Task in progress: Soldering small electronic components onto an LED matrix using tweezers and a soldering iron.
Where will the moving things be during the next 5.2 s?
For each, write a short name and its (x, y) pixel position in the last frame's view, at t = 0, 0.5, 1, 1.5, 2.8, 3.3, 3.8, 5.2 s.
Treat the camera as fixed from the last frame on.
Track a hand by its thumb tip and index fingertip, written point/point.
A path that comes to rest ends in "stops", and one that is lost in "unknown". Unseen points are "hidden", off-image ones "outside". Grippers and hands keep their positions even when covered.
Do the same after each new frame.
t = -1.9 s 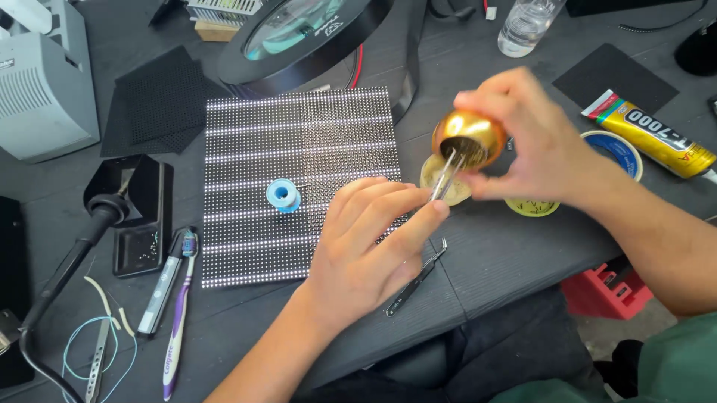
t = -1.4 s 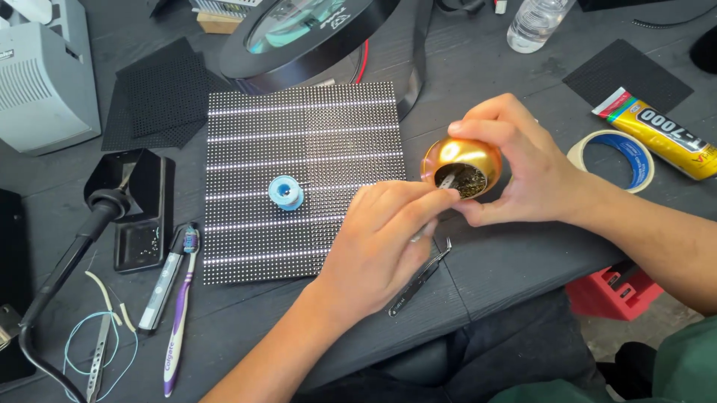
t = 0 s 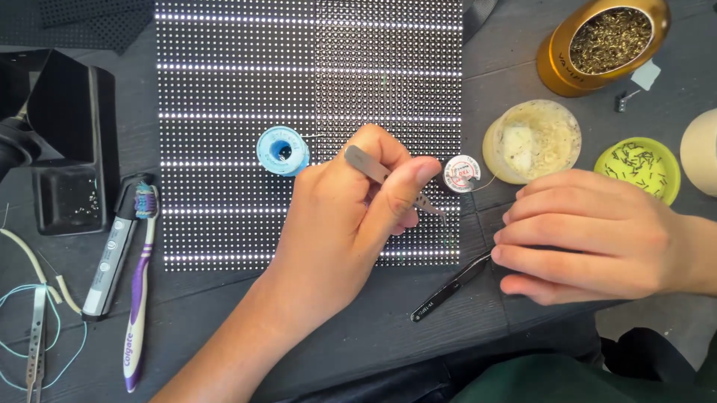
straight silver tweezers: (392, 182) (406, 130) (373, 89) (363, 81) (374, 121) stops
blue solder wire spool: (282, 151) hidden hidden hidden (541, 235) (538, 249) (550, 256) (568, 224)
black-handled soldering iron: (9, 151) (9, 151) (9, 151) (9, 151) (9, 151) (9, 151) (9, 151) (92, 385)
left hand: (424, 168)/(409, 190) (424, 162)/(423, 143) (358, 151)/(385, 110) (357, 172)/(374, 110) (563, 314)/(550, 233) (532, 255)/(537, 254) (547, 256)/(532, 262) unknown
right hand: (502, 283)/(499, 249) (516, 253)/(510, 227) (540, 221)/(545, 199) (535, 229)/(550, 192) (535, 280)/(549, 217) (530, 302)/(537, 228) (543, 316)/(549, 239) (588, 299)/(599, 240)

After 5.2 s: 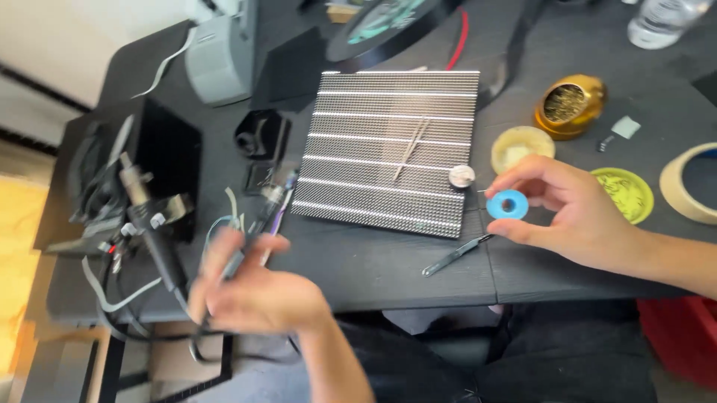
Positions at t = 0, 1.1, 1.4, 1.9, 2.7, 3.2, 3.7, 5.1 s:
gold tip cleaner with brass wool: (569, 106) (569, 106) (569, 106) (569, 106) (567, 104) (537, 146) (504, 192) (577, 98)
blue solder wire spool: (506, 205) (507, 241) (510, 240) (498, 214) (494, 194) (494, 194) hidden (494, 199)
black-handled soldering iron: (249, 241) (383, 262) (379, 263) (370, 250) (365, 254) (384, 277) (454, 264) (374, 267)
left hand: (214, 292)/(223, 266) (338, 261)/(339, 246) (334, 261)/(336, 244) (335, 261)/(326, 243) (328, 262)/(310, 246) (349, 303)/(338, 297) (442, 303)/(434, 297) (339, 270)/(332, 265)
right hand: (496, 234)/(496, 196) (492, 244)/(499, 210) (489, 240)/(501, 205) (485, 209)/(488, 181) (556, 140)/(565, 67) (524, 180)/(520, 119) (506, 219)/(486, 176) (495, 209)/(477, 188)

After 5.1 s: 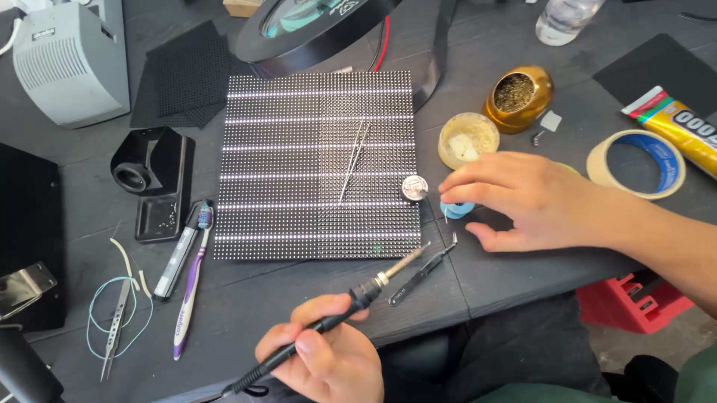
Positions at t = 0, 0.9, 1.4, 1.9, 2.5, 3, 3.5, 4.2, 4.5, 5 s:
blue solder wire spool: (456, 206) (484, 266) (480, 277) (479, 281) (479, 283) (480, 283) (480, 284) (480, 285) (480, 284) (468, 202)
black-handled soldering iron: (342, 311) (351, 301) (356, 302) (357, 302) (358, 303) (357, 304) (358, 301) (358, 301) (357, 299) (336, 298)
left hand: (305, 336)/(294, 330) (300, 328)/(293, 314) (300, 328)/(298, 318) (302, 329)/(299, 318) (303, 327)/(299, 319) (302, 327)/(299, 320) (302, 327)/(299, 318) (303, 326)/(301, 316) (304, 325)/(300, 314) (292, 345)/(282, 323)
right hand: (468, 221)/(449, 201) (486, 262)/(470, 245) (485, 257)/(473, 246) (488, 257)/(469, 252) (487, 258)/(469, 252) (488, 257)/(470, 251) (488, 258)/(469, 252) (488, 258)/(470, 251) (489, 260)/(469, 249) (470, 201)/(454, 196)

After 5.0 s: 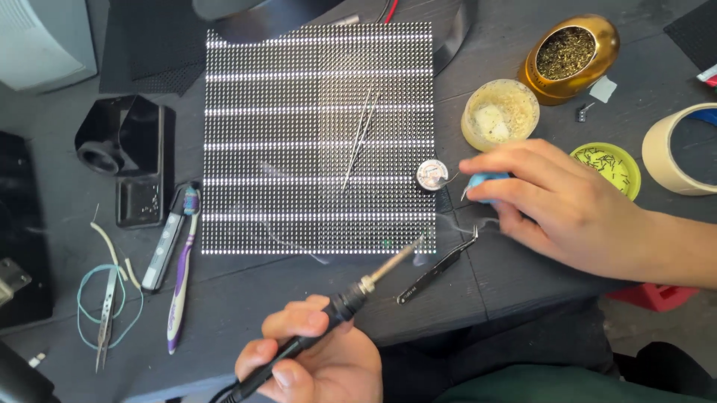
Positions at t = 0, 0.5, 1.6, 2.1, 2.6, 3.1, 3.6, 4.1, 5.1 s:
blue solder wire spool: (486, 186) (496, 168) stops
black-handled soldering iron: (332, 315) (312, 346) (362, 312) (390, 291) (396, 290) stops
black curved tweezers: (437, 269) (429, 273) (534, 193) (505, 218) (496, 223) stops
left hand: (280, 372)/(268, 347) outside/(221, 386) (354, 347)/(355, 332) (392, 314)/(406, 308) (397, 306)/(412, 303) (400, 308)/(414, 302) (401, 302)/(413, 295) (400, 304)/(416, 299) (408, 308)/(417, 302)
right hand: (494, 198)/(475, 194) (455, 275)/(441, 262) (498, 219)/(476, 204) (463, 221)/(444, 206) (457, 223)/(438, 213) stops

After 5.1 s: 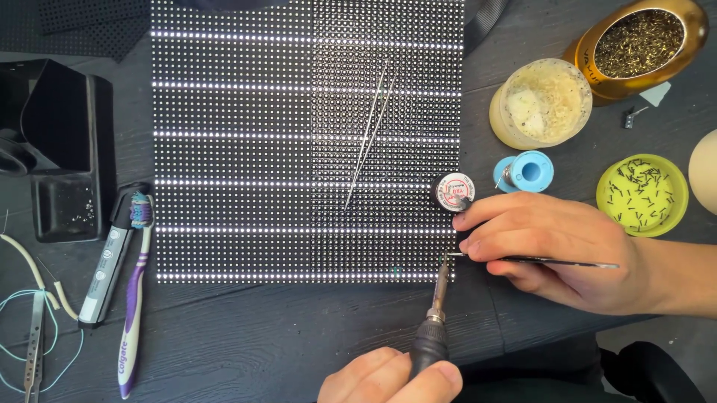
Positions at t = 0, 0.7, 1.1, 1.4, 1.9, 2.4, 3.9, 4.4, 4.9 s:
left hand: (443, 379)/(453, 368) (445, 386)/(453, 367) (445, 384)/(453, 367) (446, 385)/(454, 367) (446, 385)/(455, 367) (447, 385)/(454, 367) (441, 387)/(450, 365) (447, 394)/(451, 366) (448, 392)/(454, 369)

